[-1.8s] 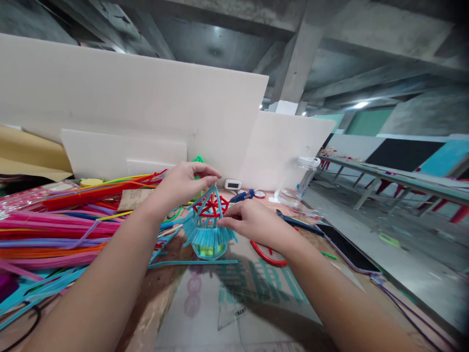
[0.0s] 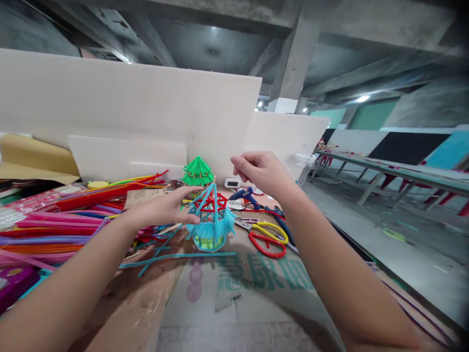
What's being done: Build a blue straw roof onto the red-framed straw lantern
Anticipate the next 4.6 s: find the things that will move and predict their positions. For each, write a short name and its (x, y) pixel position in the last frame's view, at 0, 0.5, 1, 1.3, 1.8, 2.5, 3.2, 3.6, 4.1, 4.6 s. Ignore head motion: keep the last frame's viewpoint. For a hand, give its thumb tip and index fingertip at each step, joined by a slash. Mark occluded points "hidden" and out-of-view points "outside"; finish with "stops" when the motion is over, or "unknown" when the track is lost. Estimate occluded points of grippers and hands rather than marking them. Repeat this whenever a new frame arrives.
left hand: (201, 219)/(205, 189) (202, 211)/(204, 189) (208, 205)/(211, 194) (204, 201)/(212, 198) (202, 202)/(207, 200) (203, 200)/(205, 194) (206, 207)/(208, 197) (204, 207)/(207, 196) (198, 213)/(200, 199) (199, 220)/(200, 206)
right hand: (231, 160)/(236, 178) (247, 190)/(251, 199) (226, 202)/(225, 208) (222, 205)/(225, 209) (225, 202)/(225, 206) (232, 195)/(226, 173) (229, 195)/(218, 176) (230, 195)/(220, 174) (239, 195)/(234, 184) (230, 206)/(223, 203)

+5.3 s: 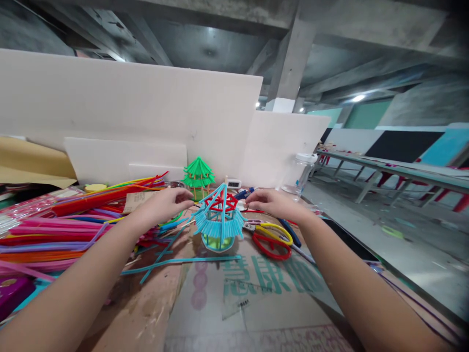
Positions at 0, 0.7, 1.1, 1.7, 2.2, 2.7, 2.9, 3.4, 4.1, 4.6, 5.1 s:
blue hot glue gun: (245, 194) (245, 194) (245, 194) (245, 194) (245, 194) (245, 194) (245, 194) (252, 197) (274, 175) (250, 201) (248, 203)
left hand: (197, 202)/(194, 201) (209, 213)/(202, 214) (203, 209)/(199, 212) (213, 205)/(202, 211) (217, 219)/(207, 226) (213, 210)/(213, 209) (216, 214)/(214, 212) (216, 209)/(214, 204) (215, 218)/(206, 228) (206, 217)/(200, 225) (207, 219)/(202, 226)
right hand: (249, 205)/(245, 205) (269, 246)/(261, 225) (269, 248)/(252, 222) (263, 223)/(261, 217) (259, 204)/(261, 194) (255, 207)/(258, 200) (252, 208)/(254, 202) (250, 206)/(252, 199) (266, 183)/(262, 181) (253, 211)/(247, 203) unknown

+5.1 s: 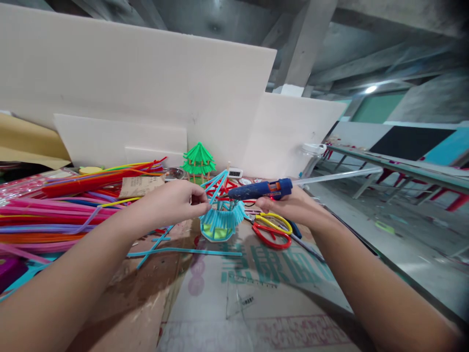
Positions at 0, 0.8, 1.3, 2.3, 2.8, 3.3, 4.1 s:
blue hot glue gun: (262, 190) (260, 191) (259, 191) (260, 192) (274, 174) (262, 184) (249, 189)
left hand: (207, 207)/(201, 214) (208, 206)/(202, 215) (209, 207)/(201, 215) (210, 208)/(203, 215) (213, 210)/(207, 218) (215, 203)/(206, 209) (211, 185)/(215, 179)

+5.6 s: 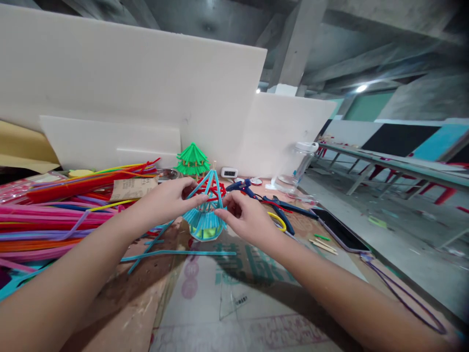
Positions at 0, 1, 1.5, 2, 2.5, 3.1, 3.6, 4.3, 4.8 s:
blue and red straw lantern: (207, 208) (206, 208) (206, 208) (206, 208) (206, 209) (206, 208) (204, 206) (198, 202) (198, 201)
scissors with red and yellow handles: (273, 222) (273, 222) (273, 222) (273, 222) (273, 222) (273, 222) (273, 222) (273, 222) (258, 226)
left hand: (210, 196)/(198, 196) (209, 196)/(198, 196) (210, 196)/(198, 196) (210, 196)/(198, 196) (211, 196)/(200, 195) (211, 196)/(196, 198) (201, 191)/(196, 187) (191, 183)/(192, 183) (189, 181)/(191, 183)
right hand: (216, 210)/(224, 209) (220, 209)/(216, 193) (219, 209)/(219, 198) (218, 202)/(222, 211) (219, 201)/(224, 212) (220, 200)/(224, 211) (247, 184)/(248, 190) (223, 155)/(222, 164) (269, 230)/(248, 216)

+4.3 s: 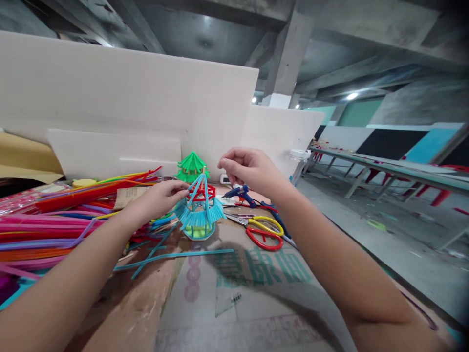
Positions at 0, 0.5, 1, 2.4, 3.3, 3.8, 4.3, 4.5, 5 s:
right hand: (221, 166)/(221, 173) (267, 234)/(247, 221) unknown

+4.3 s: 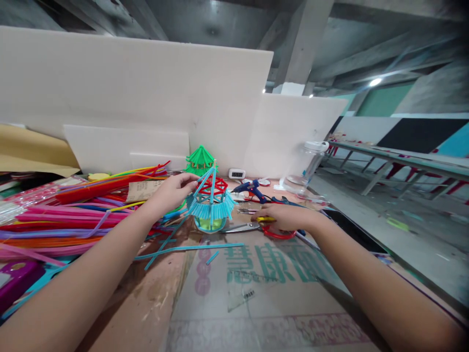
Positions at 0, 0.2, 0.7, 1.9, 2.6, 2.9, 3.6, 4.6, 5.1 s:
blue hot glue gun: (249, 187) (249, 187) (249, 187) (249, 187) (249, 187) (249, 187) (249, 187) (264, 162) (256, 145)
long blue straw: (188, 247) (188, 247) (188, 247) (176, 250) (310, 233) (290, 235) (280, 250) stops
short blue straw piece: (213, 257) (213, 257) (210, 257) hidden (242, 233) stops
left hand: (201, 182)/(203, 181) (201, 182)/(204, 182) (199, 179)/(202, 179) (197, 182)/(200, 173) (202, 177)/(201, 172) unknown
right hand: (274, 227)/(255, 222) (251, 228)/(246, 233) (212, 256)/(213, 254) (239, 236)/(230, 238) (307, 159)/(298, 166) (247, 203)/(241, 192) (254, 185)/(253, 186) (258, 171)/(256, 175) (244, 159)/(244, 154)

